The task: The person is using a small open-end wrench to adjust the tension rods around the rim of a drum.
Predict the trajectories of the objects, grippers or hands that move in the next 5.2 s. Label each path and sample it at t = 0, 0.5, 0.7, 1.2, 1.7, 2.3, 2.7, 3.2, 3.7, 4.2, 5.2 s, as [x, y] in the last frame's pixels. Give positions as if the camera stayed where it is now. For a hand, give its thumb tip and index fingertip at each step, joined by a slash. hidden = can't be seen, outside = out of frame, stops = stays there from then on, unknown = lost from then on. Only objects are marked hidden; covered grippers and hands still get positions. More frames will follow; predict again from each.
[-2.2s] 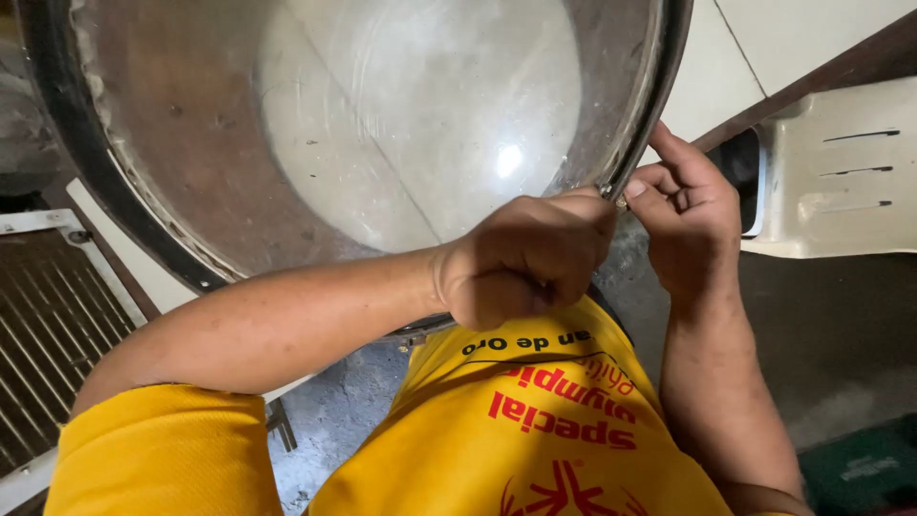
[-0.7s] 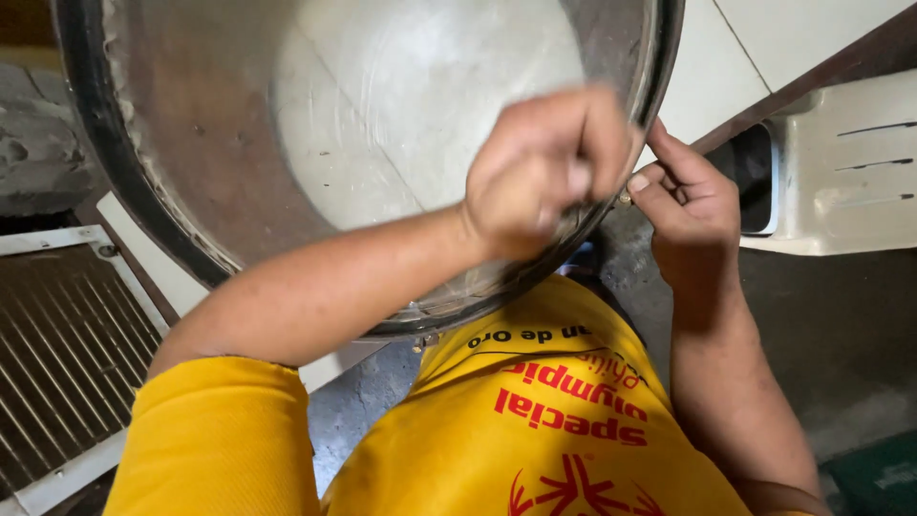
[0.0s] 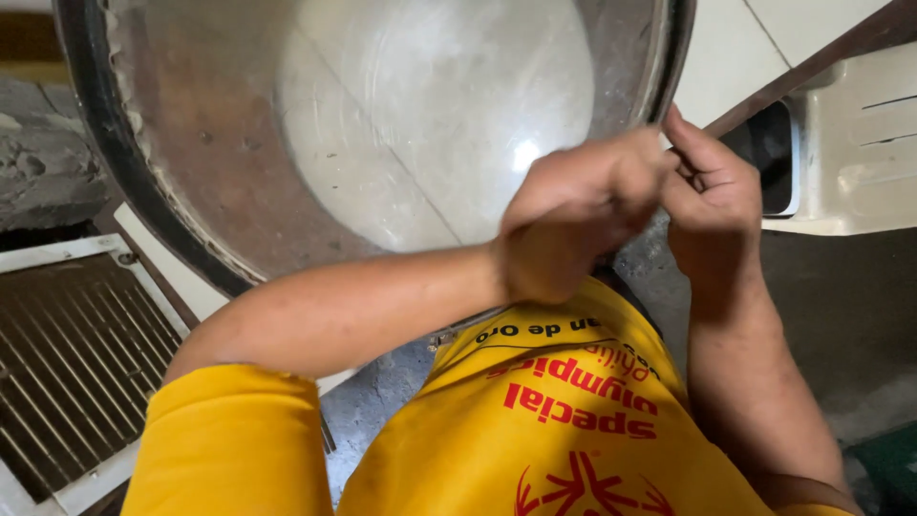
large clear-headed drum with black rim: [380, 79] [368, 99] [373, 94] [377, 102] [376, 98] [379, 103] [405, 123] [408, 127] [391, 122] [393, 116] [389, 114]
left hand: [625, 212]/[617, 225] [695, 2]/outside [693, 4]/[643, 8] [624, 178]/[622, 182] [619, 181]/[618, 177] [620, 185]/[623, 171] [624, 176]/[617, 181] [617, 175]/[601, 185] [602, 172]/[607, 178] [617, 172]/[607, 178] [602, 183]/[623, 169]
right hand: [654, 164]/[654, 109] [652, 168]/[663, 106] stops

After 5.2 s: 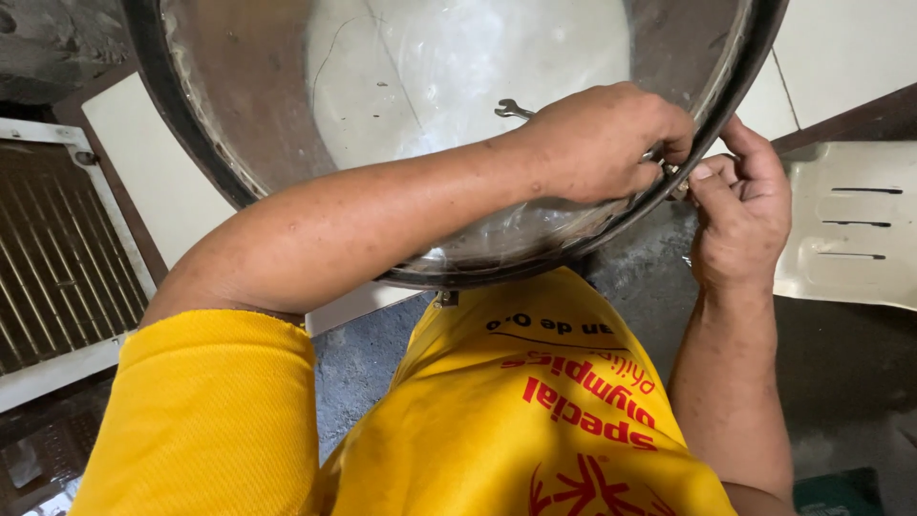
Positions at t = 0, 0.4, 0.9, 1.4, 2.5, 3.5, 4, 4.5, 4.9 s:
small silver open-end wrench: [576, 133] [574, 132] [569, 137] [562, 145] [559, 143] [571, 138] [577, 134] stops
left hand: [656, 172]/[680, 163] [654, 174]/[677, 166] [635, 169]/[669, 162] [631, 176]/[677, 173] [627, 181]/[679, 155] [646, 171]/[667, 168] [667, 165]/[661, 166] [662, 174]/[677, 164] [665, 179]/[672, 165]

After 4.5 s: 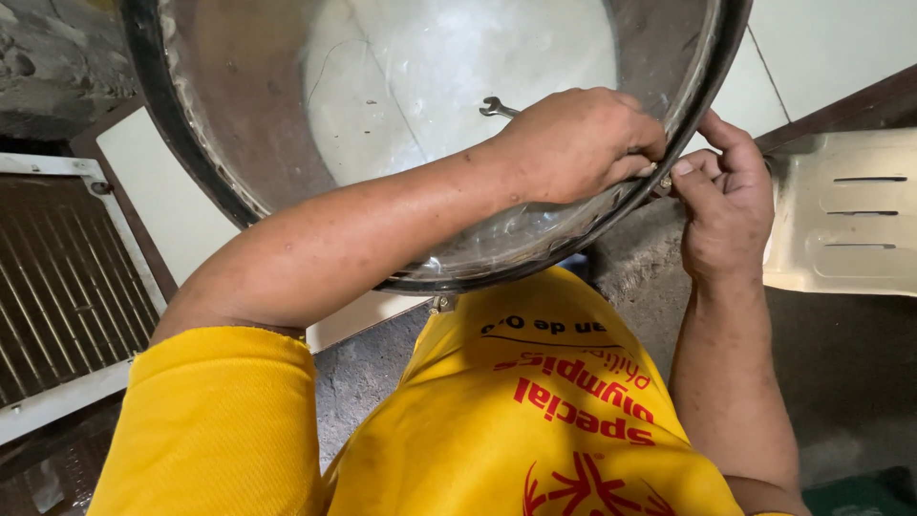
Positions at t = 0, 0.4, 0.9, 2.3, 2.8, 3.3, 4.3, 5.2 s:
left hand: [643, 172]/[658, 162] [646, 177]/[652, 163] [642, 174]/[655, 162] [640, 167]/[659, 151] [639, 176]/[646, 157] [641, 173]/[644, 158] [641, 174]/[637, 157] [633, 176]/[660, 143]

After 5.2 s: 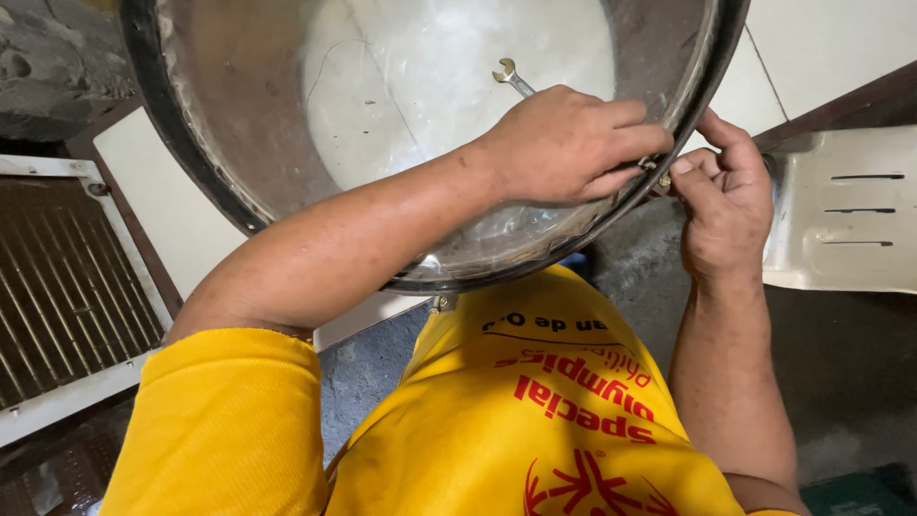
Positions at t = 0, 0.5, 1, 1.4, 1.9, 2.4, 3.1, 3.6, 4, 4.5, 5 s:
large clear-headed drum with black rim: [434, 64] [434, 68] [433, 69] [434, 70] [435, 69] [431, 66] [413, 49] [413, 49] [436, 83] [448, 98] [460, 100]
small silver open-end wrench: [553, 119] [555, 118] [555, 117] [557, 115] [557, 118] [548, 108] [580, 138] [564, 186] [579, 201] [581, 209] [577, 219]
small metal drum lug: [663, 182] [665, 183] [664, 183] [665, 184] [666, 185] [665, 183] [748, 167] [743, 176] [741, 180] hidden hidden
small metal bolt: [649, 163] [649, 163] [649, 163] [650, 165] [649, 165] [648, 162] [734, 149] hidden hidden hidden hidden
left hand: [632, 174]/[658, 141] [636, 170]/[642, 152] [637, 169]/[645, 147] [640, 169]/[632, 152] [631, 169]/[656, 145] [642, 166]/[627, 146] [715, 163]/[687, 173] [673, 202]/[651, 178] [680, 190]/[659, 170] [671, 186]/[658, 166] [673, 197]/[659, 178]
right hand: [678, 164]/[700, 114] [678, 162]/[701, 113] [679, 163]/[701, 113] [679, 164]/[700, 114] [678, 164]/[700, 114] [679, 162]/[701, 114] [743, 155]/[759, 154] [743, 163]/[711, 159] [676, 188]/[691, 154] [655, 187]/[685, 158] [672, 190]/[694, 168]

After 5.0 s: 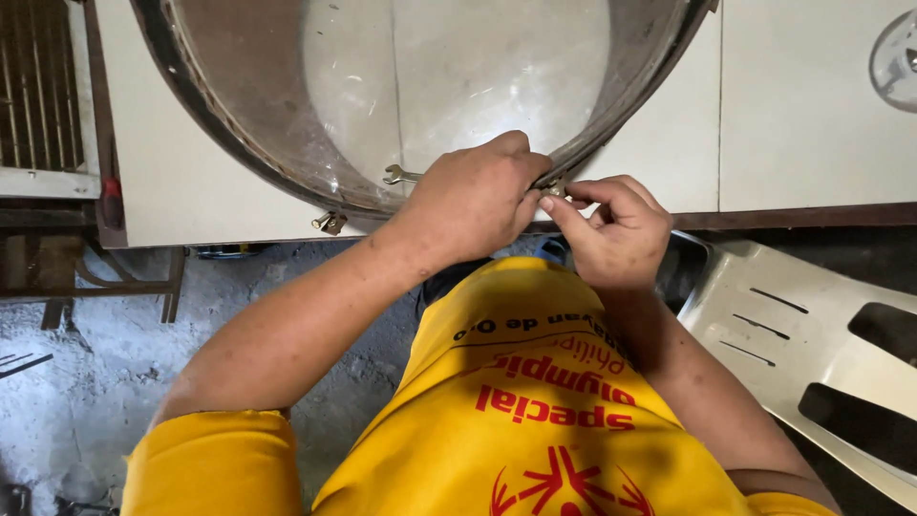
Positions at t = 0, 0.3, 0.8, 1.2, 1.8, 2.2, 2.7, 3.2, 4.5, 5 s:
large clear-headed drum with black rim: [418, 43] [419, 47] [429, 58] [431, 63] [399, 24] [405, 14] [414, 25] [414, 25] outside outside
small silver open-end wrench: [453, 182] [434, 188] [433, 189] [450, 183] [457, 185] [456, 181] [463, 182] [644, 281] [562, 269] [581, 296]
left hand: [536, 196]/[537, 178] [533, 204]/[535, 162] [522, 207]/[521, 180] [529, 197]/[530, 177] [541, 198]/[542, 164] [542, 190]/[531, 166] [545, 195]/[538, 137] [712, 415]/[702, 401] [496, 212]/[543, 154] [496, 206]/[542, 158]
right hand: [549, 196]/[575, 186] [546, 190]/[566, 181] [555, 187]/[563, 184] [558, 193]/[566, 189] [736, 204]/[722, 206] outside outside [651, 282]/[609, 287] [561, 287]/[559, 260] [587, 308]/[591, 290]

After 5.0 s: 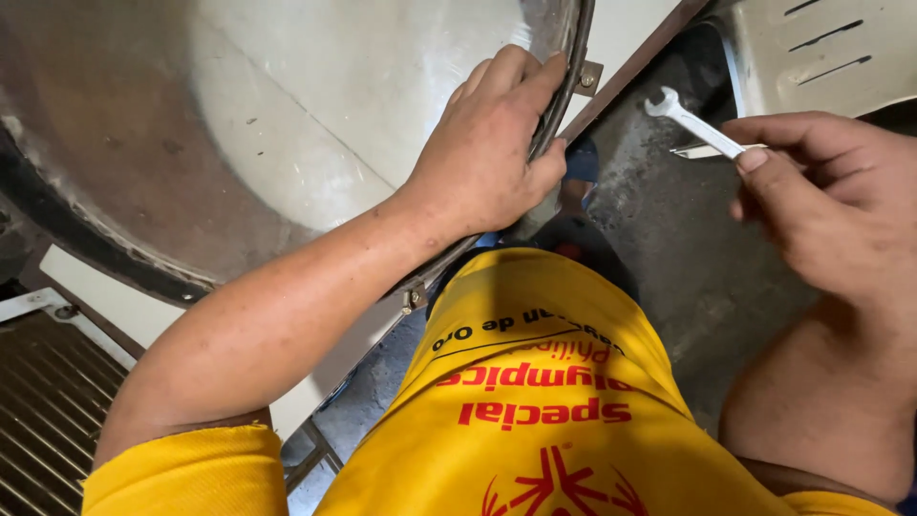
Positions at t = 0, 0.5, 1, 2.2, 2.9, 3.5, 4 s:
large clear-headed drum with black rim: [258, 86] [251, 70] [251, 87] [251, 106] [254, 117] [261, 105] [255, 114]
small silver open-end wrench: [724, 143] [681, 126] [644, 85] hidden hidden [634, 124] [640, 57]
left hand: [562, 143]/[565, 57] [560, 144]/[565, 62] [557, 143]/[564, 62] [556, 146]/[567, 69] [550, 151]/[558, 99] [555, 148]/[571, 69] [551, 146]/[563, 70]
right hand: [744, 148]/[727, 128] [718, 145]/[688, 107] [684, 79]/[634, 70] unknown

